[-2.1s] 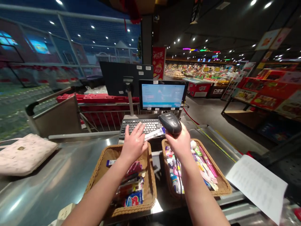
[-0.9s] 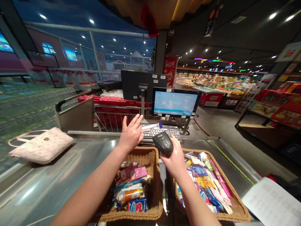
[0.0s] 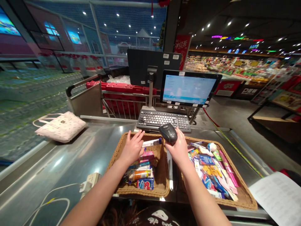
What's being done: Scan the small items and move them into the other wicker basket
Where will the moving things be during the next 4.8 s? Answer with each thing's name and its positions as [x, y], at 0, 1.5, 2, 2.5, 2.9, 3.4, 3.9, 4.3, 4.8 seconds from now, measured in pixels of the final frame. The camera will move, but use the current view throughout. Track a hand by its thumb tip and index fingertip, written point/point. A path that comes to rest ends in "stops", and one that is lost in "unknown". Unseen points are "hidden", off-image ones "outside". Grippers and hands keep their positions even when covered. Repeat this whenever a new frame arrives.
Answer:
black handheld barcode scanner: [168, 133] [226, 146] [222, 144] [223, 143] [210, 138] [182, 138] [174, 139] [173, 136] [169, 137]
white and purple stick packet: hidden hidden hidden hidden [196, 129] [177, 118] [165, 117] [161, 123] [149, 137]
right hand: [168, 142]/[169, 131] [220, 153]/[224, 144] [218, 153]/[224, 141] [217, 150]/[224, 141] [205, 146]/[215, 133] [182, 148]/[184, 133] [174, 150]/[174, 135] [173, 147]/[174, 132] [169, 148]/[170, 135]

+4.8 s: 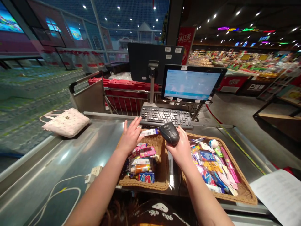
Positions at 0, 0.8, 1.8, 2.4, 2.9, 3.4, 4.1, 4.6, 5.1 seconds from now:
black handheld barcode scanner: [169, 133] [159, 140] [238, 146] [245, 148] [238, 144] [208, 142] [192, 141] [182, 138] [168, 139]
white and purple stick packet: [149, 132] [135, 152] [151, 154] stops
blue candy packet: hidden hidden hidden hidden [207, 129] [191, 115] [177, 115] [164, 126] [148, 139]
left hand: [142, 135]/[141, 134] [130, 155]/[131, 152] [202, 163]/[208, 154] [203, 151]/[203, 151] [202, 130]/[199, 130] [185, 117]/[184, 116] [170, 117]/[171, 116] [157, 127]/[158, 127] [141, 141]/[142, 141]
right hand: [169, 143]/[170, 130] [160, 150]/[158, 140] [230, 151]/[244, 141] [236, 153]/[249, 144] [228, 150]/[242, 139] [206, 151]/[210, 135] [193, 152]/[195, 135] [183, 149]/[182, 134] [169, 149]/[167, 137]

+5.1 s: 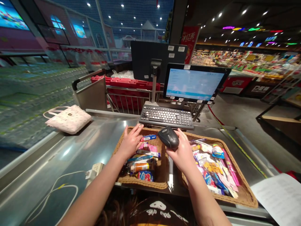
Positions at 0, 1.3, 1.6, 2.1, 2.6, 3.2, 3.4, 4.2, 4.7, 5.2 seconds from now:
black handheld barcode scanner: [168, 138] [194, 138] [231, 144] [242, 149] [250, 151] [231, 145] [223, 145] [182, 139] [161, 139] [154, 140]
blue candy packet: [148, 137] [129, 153] stops
pale pink and yellow candy packet: hidden hidden hidden [209, 147] [212, 142] [208, 120] [202, 119] [171, 116] [151, 122] [144, 124]
left hand: [142, 140]/[143, 140] [169, 148]/[168, 141] [202, 152]/[204, 141] [206, 151]/[205, 144] [206, 140]/[207, 138] [199, 124]/[200, 116] [193, 122]/[194, 115] [164, 121]/[164, 115] [146, 126]/[147, 121] [139, 129]/[139, 124]
right hand: [170, 148]/[168, 136] [190, 148]/[193, 134] [223, 150]/[234, 139] [236, 155]/[244, 146] [243, 157]/[253, 149] [225, 154]/[237, 141] [219, 153]/[228, 138] [183, 149]/[183, 134] [165, 150]/[161, 137] [159, 150]/[153, 136]

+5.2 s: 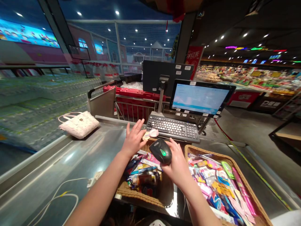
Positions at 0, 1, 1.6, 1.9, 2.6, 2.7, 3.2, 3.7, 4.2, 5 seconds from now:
black handheld barcode scanner: [161, 151] [180, 152] [242, 173] [268, 186] [277, 186] [280, 186] [232, 160] [191, 152] [187, 153] [176, 150]
pale pink and yellow candy packet: [151, 134] hidden hidden [152, 161] stops
large round lollipop: hidden hidden hidden hidden hidden [241, 164] [213, 122] [185, 117] [176, 117] [156, 144]
left hand: [146, 138]/[147, 133] [145, 168]/[147, 160] [202, 170]/[212, 161] [222, 176]/[228, 178] unknown
right hand: [165, 162]/[160, 146] [179, 163]/[179, 150] [234, 180]/[245, 167] [258, 192]/[269, 179] [267, 191]/[280, 180] [268, 190]/[285, 181] [228, 169]/[237, 152] [192, 163]/[192, 147] [188, 164]/[186, 149] [177, 162]/[175, 148]

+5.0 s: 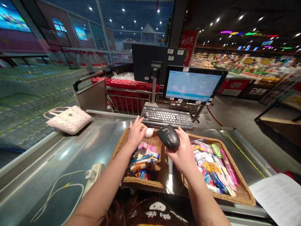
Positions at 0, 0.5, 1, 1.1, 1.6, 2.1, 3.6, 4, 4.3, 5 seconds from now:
black handheld barcode scanner: [169, 137] [165, 138] [174, 144] [183, 144] [238, 154] [243, 155] [181, 131] [172, 131] [169, 131] [166, 136]
large round lollipop: [149, 132] [152, 156] [158, 157] stops
orange snack packet: [212, 168] [212, 168] [212, 168] [212, 168] [212, 168] [212, 168] [165, 114] [156, 115] [152, 124] [152, 147]
left hand: [145, 128]/[146, 131] [153, 148]/[154, 148] [158, 146]/[160, 142] [168, 146]/[171, 140] unknown
right hand: [170, 148]/[168, 135] [166, 148]/[164, 137] [175, 154]/[174, 143] [183, 154]/[184, 142] [231, 159]/[241, 150] [237, 161]/[246, 152] [182, 142]/[181, 127] [173, 142]/[172, 128] [170, 142]/[169, 129] [167, 145]/[166, 134]

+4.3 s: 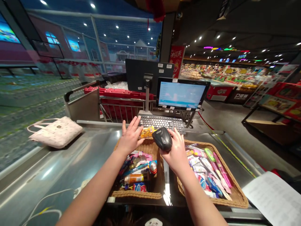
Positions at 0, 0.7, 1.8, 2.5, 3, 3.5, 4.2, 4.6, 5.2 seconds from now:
black handheld barcode scanner: [162, 139] [161, 143] [215, 151] [245, 160] [245, 160] [233, 154] [180, 142] [173, 143] [171, 143]
orange snack packet: [147, 132] [148, 156] stops
white and purple stick packet: hidden hidden hidden hidden hidden [199, 140] [165, 120] [158, 119] [156, 122]
left hand: [143, 138]/[144, 130] [138, 164]/[138, 159] [187, 160]/[189, 152] [210, 167]/[208, 165] [208, 168]/[207, 167] [190, 139]/[189, 138] [156, 122]/[155, 121] [148, 122]/[148, 120] [146, 124]/[145, 123]
right hand: [164, 150]/[162, 137] [162, 153]/[160, 142] [209, 157]/[216, 145] [236, 163]/[246, 153] [235, 163]/[246, 153] [224, 159]/[238, 147] [181, 152]/[180, 138] [175, 152]/[172, 139] [173, 152]/[170, 138]

